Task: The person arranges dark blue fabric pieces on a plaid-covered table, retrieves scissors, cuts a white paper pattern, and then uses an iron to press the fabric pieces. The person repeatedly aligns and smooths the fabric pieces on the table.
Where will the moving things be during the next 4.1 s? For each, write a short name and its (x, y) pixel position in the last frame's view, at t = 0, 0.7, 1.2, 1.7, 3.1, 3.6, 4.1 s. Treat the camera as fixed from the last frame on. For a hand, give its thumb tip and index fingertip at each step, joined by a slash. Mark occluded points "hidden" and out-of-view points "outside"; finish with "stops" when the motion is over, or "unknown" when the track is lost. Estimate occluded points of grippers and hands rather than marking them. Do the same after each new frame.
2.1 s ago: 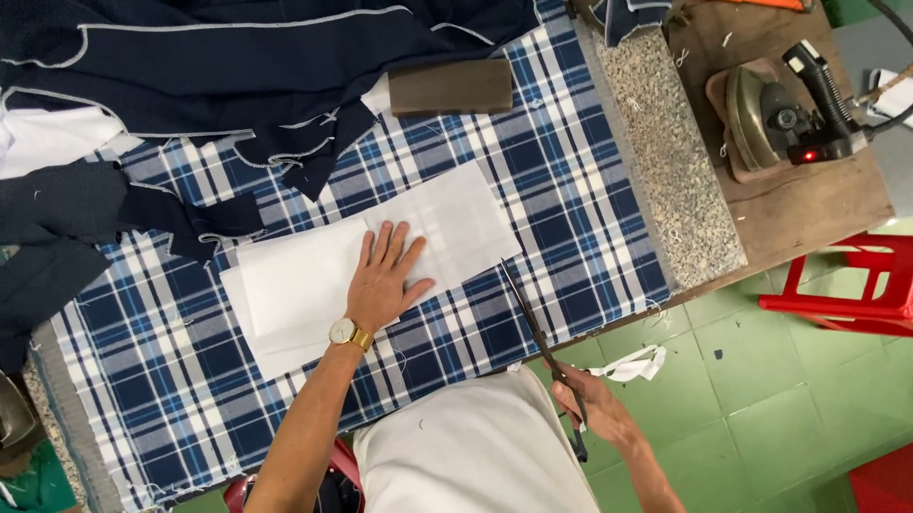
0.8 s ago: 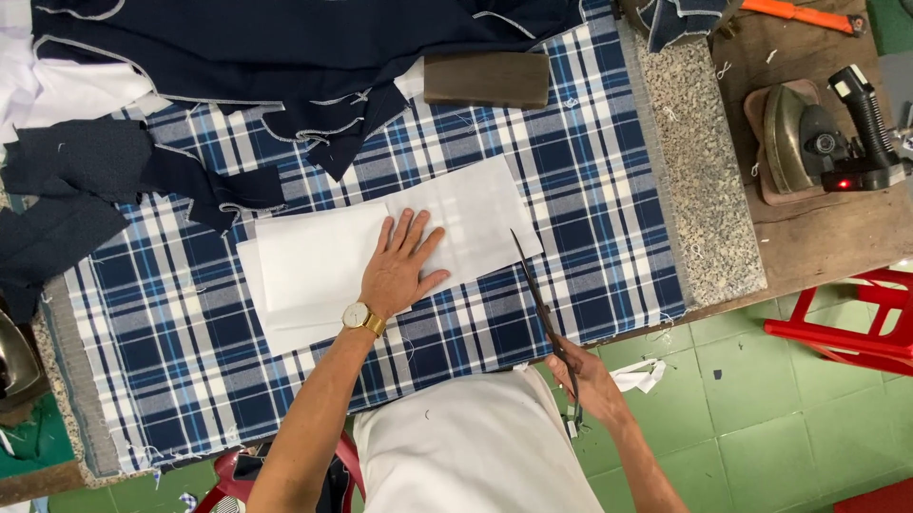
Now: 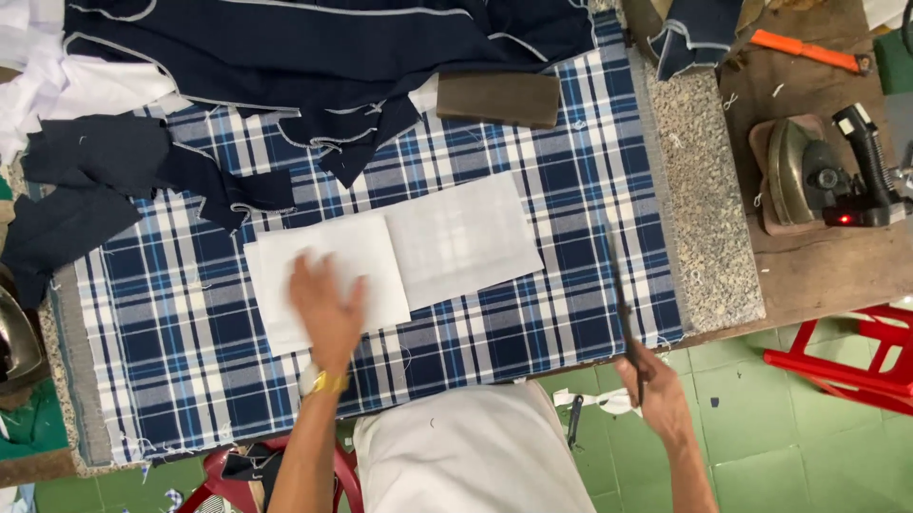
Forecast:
large dark tailor's scissors: (626, 325) (625, 187) (636, 165) stops
folded white interfacing sheet: (395, 264) (376, 270) (420, 262) (443, 261) outside outside outside
left hand: (361, 279)/(331, 256) (268, 320)/(240, 317) (368, 292)/(329, 276) (428, 281)/(411, 260) outside outside outside
right hand: (625, 367)/(619, 342) (615, 237)/(633, 212) (501, 243)/(521, 237) (438, 266)/(458, 248) (468, 233)/(469, 210) unknown

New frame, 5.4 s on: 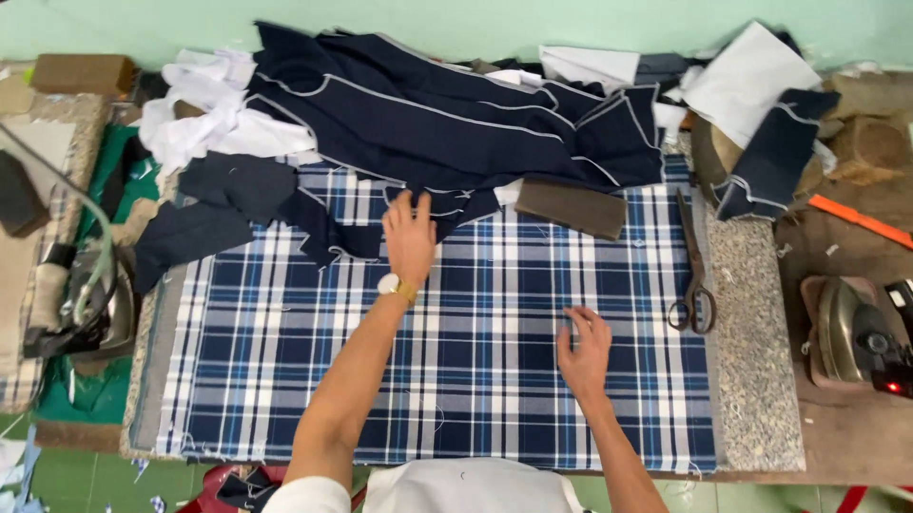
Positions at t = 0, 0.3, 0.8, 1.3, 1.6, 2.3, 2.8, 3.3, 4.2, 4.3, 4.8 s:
tapered navy fabric piece: hidden hidden hidden (541, 245) (559, 382) (544, 323) (517, 254) stops
rectangular navy fabric piece: (345, 244) (345, 244) (345, 244) (345, 244) (345, 244) (345, 244) (346, 241) (420, 292) (552, 361) (550, 362) (572, 396)
left hand: (432, 220)/(426, 195) (401, 201)/(404, 202) (475, 226)/(476, 224) (540, 270)/(537, 271) (527, 342)/(528, 337) (514, 317)/(510, 319) (368, 266)/(370, 251) (449, 301)/(449, 291) (528, 401)/(525, 368) (528, 406)/(525, 372) (543, 443)/(548, 408)
right hand: (566, 327)/(564, 309) (620, 392)/(622, 377) (601, 392)/(597, 380) (615, 406)/(606, 396) (635, 394)/(629, 382) (583, 323)/(586, 315) (614, 350)/(619, 333) (591, 377)/(586, 368) (585, 372)/(599, 357) (580, 372)/(590, 365) (626, 405)/(647, 388)

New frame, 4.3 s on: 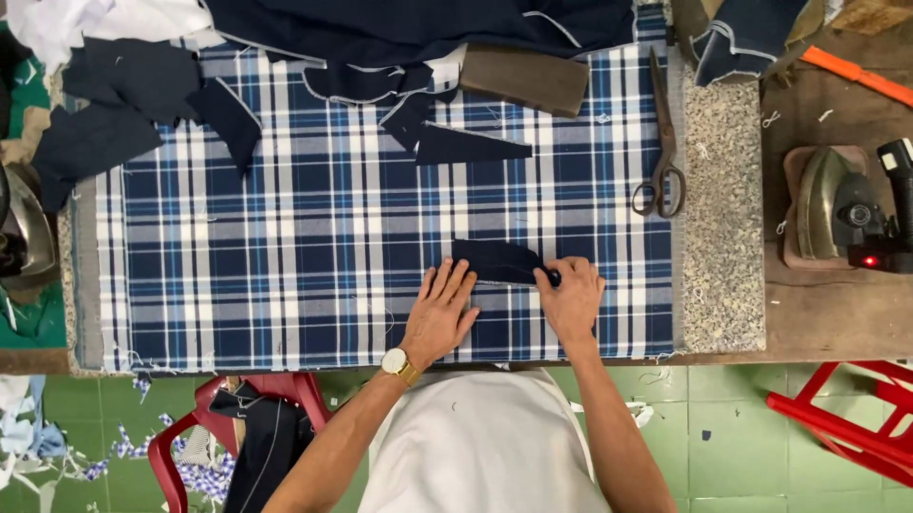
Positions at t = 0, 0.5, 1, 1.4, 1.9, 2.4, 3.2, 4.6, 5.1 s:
rectangular navy fabric piece: (506, 264) (528, 296) stops
rectangular navy fabric piece: (228, 120) (228, 120) (228, 120) (231, 123) (249, 160) (460, 254) (536, 242) (531, 242) (533, 251)
left hand: (480, 308)/(476, 274) (494, 343)/(500, 309) (445, 308)/(448, 282) (255, 166)/(231, 146) (205, 125)/(225, 167) (422, 213)/(441, 234) (528, 259)/(526, 237) (479, 264)/(488, 233) (490, 285)/(491, 251)
right hand: (538, 272)/(549, 264) (583, 301)/(604, 282) (559, 317)/(583, 296) (569, 286)/(587, 278) (554, 287)/(557, 275) (470, 275)/(468, 252) (619, 197)/(660, 170) (568, 256)/(622, 234) (572, 260)/(621, 235)

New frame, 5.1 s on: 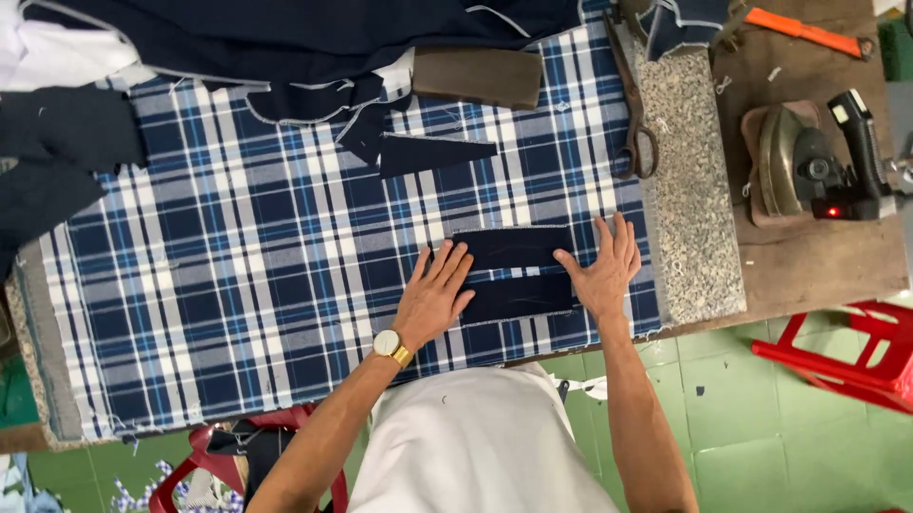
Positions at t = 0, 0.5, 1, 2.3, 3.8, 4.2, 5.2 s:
navy fabric flap with rounded corner: (298, 104) (298, 104) (298, 104) (298, 104) (515, 199) (514, 229) (510, 206)
left hand: (476, 290)/(472, 255) (477, 352)/(486, 317) (488, 294)/(478, 257) (432, 233)/(416, 202) (501, 209)/(522, 194) (481, 251)/(476, 224) (453, 221)/(440, 202)
right hand: (554, 251)/(598, 219) (553, 304)/(604, 256) (550, 274)/(558, 241) (563, 257)/(582, 219) (578, 195)/(591, 161) (558, 222)/(581, 200) (549, 217)/(551, 193)

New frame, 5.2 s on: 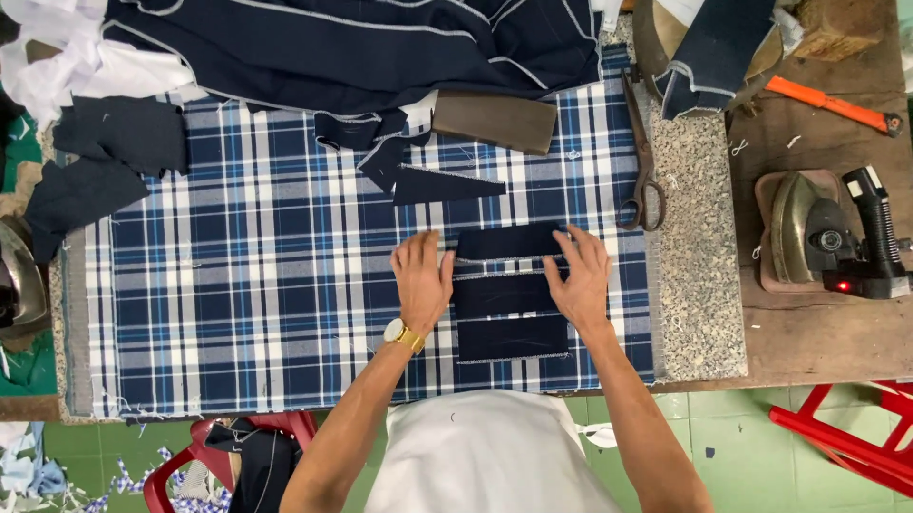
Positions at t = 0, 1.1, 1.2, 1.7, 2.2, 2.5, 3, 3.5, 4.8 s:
left hand: (453, 251)/(443, 232) (470, 273)/(464, 245) (456, 259)/(445, 233) (458, 246)/(447, 245) (479, 281)/(472, 247) (492, 285)/(485, 247) (493, 287)/(485, 249) (473, 269)/(462, 233) (405, 159)/(388, 146)
right hand: (548, 257)/(552, 234) (534, 280)/(536, 255) (534, 280)/(536, 255) (536, 282)/(535, 256) (529, 278)/(541, 242) (526, 281)/(539, 245) (586, 219)/(626, 183) (571, 258)/(588, 233) (579, 253)/(587, 233)

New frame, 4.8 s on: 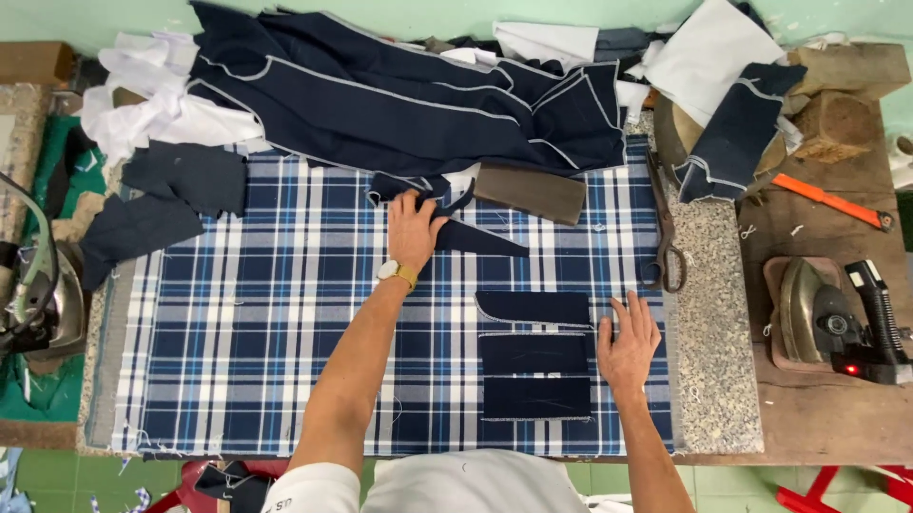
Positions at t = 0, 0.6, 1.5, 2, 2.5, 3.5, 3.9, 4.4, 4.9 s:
tapered navy fabric piece: (475, 239) (467, 229) (332, 251) stops
bunch of small white-edged navy fabric pieces: (417, 194) (410, 196) (252, 277) stops
brown rectangular block: (529, 194) (529, 194) (529, 194) (593, 196) (618, 203) stops
bunch of white interfacing strips: (461, 181) (461, 181) (461, 181) (461, 181) (461, 181) (483, 203) (444, 243) (433, 242) (429, 238)
left hand: (447, 218)/(433, 205) (435, 210)/(431, 187) (324, 241)/(298, 217) (544, 215)/(527, 191) (462, 177)/(451, 151) (442, 218)/(442, 220) (407, 272)/(406, 271) (372, 280)/(358, 258) (406, 305)/(387, 292)
right hand: (605, 318)/(613, 300) (605, 317)/(614, 300) (603, 316)/(612, 299) (606, 317)/(614, 300) (606, 318)/(614, 301) (607, 315)/(616, 299) (604, 319)/(616, 301) (746, 354)/(741, 339) outside

